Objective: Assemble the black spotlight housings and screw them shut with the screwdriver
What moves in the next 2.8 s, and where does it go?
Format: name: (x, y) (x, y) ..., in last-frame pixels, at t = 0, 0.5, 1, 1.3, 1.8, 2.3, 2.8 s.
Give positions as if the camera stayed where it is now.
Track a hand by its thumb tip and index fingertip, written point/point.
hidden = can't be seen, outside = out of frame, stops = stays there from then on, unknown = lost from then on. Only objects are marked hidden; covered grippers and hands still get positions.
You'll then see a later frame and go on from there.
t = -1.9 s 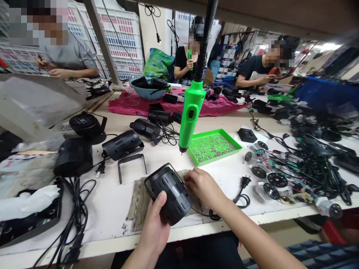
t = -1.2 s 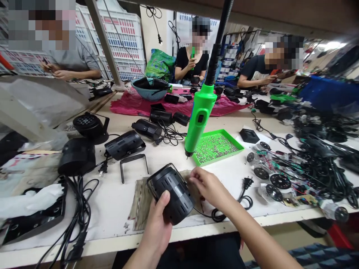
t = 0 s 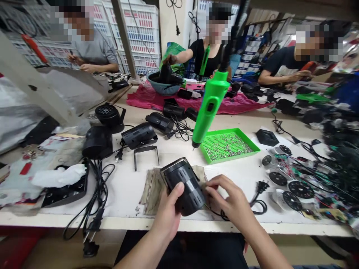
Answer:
black spotlight housing with bracket: (183, 187) (186, 181) (188, 187) (187, 189) (192, 193) (193, 194) (195, 195)
green electric screwdriver: (210, 108) (210, 108) (202, 121) (216, 128) (318, 158) (319, 174) (288, 203)
left hand: (182, 179)/(179, 173) (192, 174)/(188, 172) (188, 177)/(182, 172) (187, 177)/(183, 173) (197, 183)/(192, 176) (197, 184)/(191, 177) (202, 191)/(195, 178)
right hand: (208, 188)/(206, 191) (201, 204)/(192, 198) (214, 123)/(197, 117) (224, 117)/(204, 119) outside/(277, 150) unknown

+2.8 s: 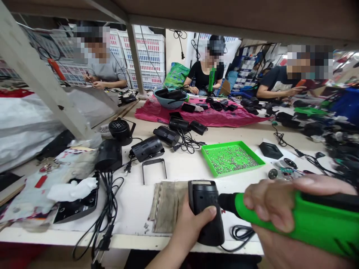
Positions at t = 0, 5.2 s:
black spotlight housing with bracket: (148, 149) (111, 130)
green electric screwdriver: (300, 220) (252, 143)
left hand: (214, 207)/(205, 193) (82, 116)/(129, 132)
right hand: (336, 211)/(302, 188) (249, 186)/(246, 178)

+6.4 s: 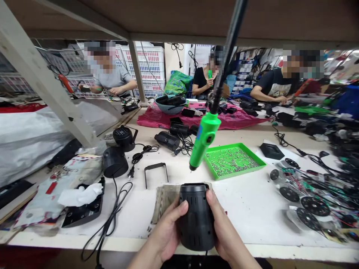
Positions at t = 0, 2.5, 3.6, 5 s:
black spotlight housing with bracket: (196, 216) hidden hidden (188, 208)
green electric screwdriver: (204, 141) (244, 149) (236, 164) (295, 186)
right hand: (209, 191)/(199, 185) (267, 145)/(235, 137) (255, 168)/(230, 150) (337, 216)/(249, 162)

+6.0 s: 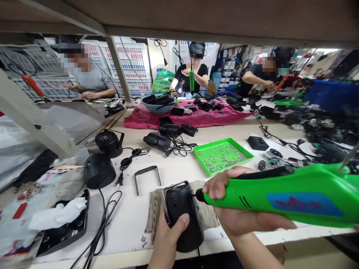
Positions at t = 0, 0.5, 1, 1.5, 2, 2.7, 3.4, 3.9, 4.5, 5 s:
black spotlight housing with bracket: (183, 217) (186, 218) (188, 217) (184, 221) (183, 217) (183, 219) (190, 218) (185, 218) (186, 219) (190, 218)
green electric screwdriver: (283, 195) (315, 239) (347, 254) (330, 204) (293, 191) (286, 192) (273, 186) (261, 180) (258, 177) (259, 214)
left hand: (186, 208)/(176, 193) (185, 212)/(177, 195) (187, 213)/(178, 195) (179, 220)/(176, 198) (179, 215)/(176, 196) (181, 222)/(173, 196) (203, 228)/(174, 191) (185, 216)/(177, 195) (184, 216)/(182, 197) (195, 212)/(187, 195)
right hand: (321, 236)/(232, 174) (309, 242)/(241, 189) unknown

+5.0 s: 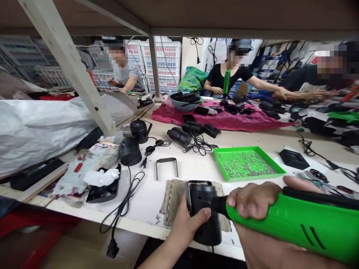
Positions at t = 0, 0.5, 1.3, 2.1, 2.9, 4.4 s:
black spotlight housing with bracket: (204, 212) (202, 211) (203, 212) (199, 211) (200, 213) (192, 205)
green electric screwdriver: (294, 220) (248, 204) (294, 223) (326, 213) hidden (308, 243)
left hand: (210, 207)/(202, 190) (208, 206)/(202, 189) (203, 203)/(200, 188) (190, 190)/(196, 189) (190, 194)/(202, 198) (181, 189)/(193, 191)
right hand: outside/(299, 183) (302, 225)/(246, 182) (309, 216)/(284, 183) outside/(290, 174) unknown

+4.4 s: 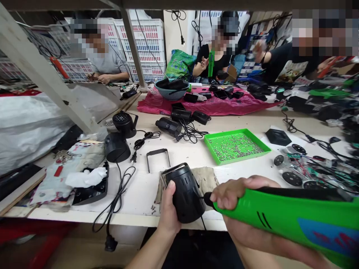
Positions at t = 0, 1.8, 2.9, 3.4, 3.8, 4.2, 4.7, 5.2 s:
black spotlight housing with bracket: (184, 193) (190, 192) hidden (215, 181) (200, 180) (194, 186) (198, 189) (198, 189)
green electric screwdriver: (289, 217) hidden (206, 109) stops
left hand: (172, 179)/(185, 178) (180, 177)/(184, 171) unknown

